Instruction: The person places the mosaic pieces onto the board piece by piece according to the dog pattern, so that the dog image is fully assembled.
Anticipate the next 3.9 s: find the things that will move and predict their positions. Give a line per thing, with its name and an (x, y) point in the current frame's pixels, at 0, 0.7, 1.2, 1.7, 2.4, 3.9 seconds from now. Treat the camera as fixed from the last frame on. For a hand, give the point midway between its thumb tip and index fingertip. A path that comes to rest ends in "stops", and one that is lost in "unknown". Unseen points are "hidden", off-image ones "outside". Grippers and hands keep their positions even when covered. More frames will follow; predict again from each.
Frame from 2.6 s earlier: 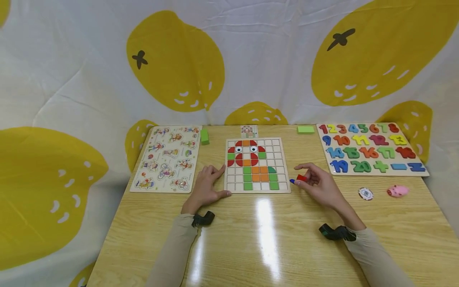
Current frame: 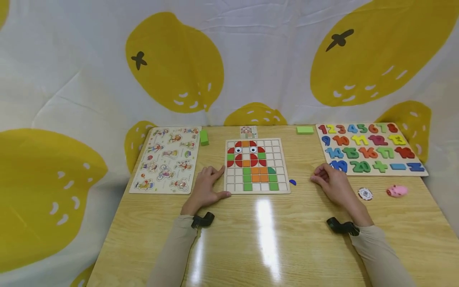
red triangle mosaic piece: hidden (265, 149) (245, 150) stops
right hand: (315, 176) (265, 150) (245, 150) (245, 152) (245, 151) (293, 184)

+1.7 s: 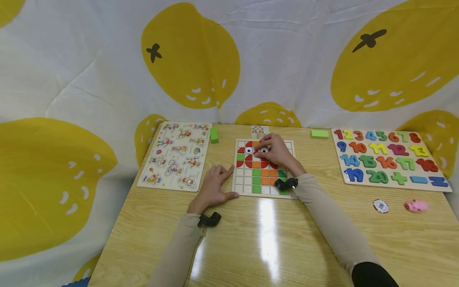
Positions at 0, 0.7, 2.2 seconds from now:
right hand: (256, 153) (256, 152) (305, 190)

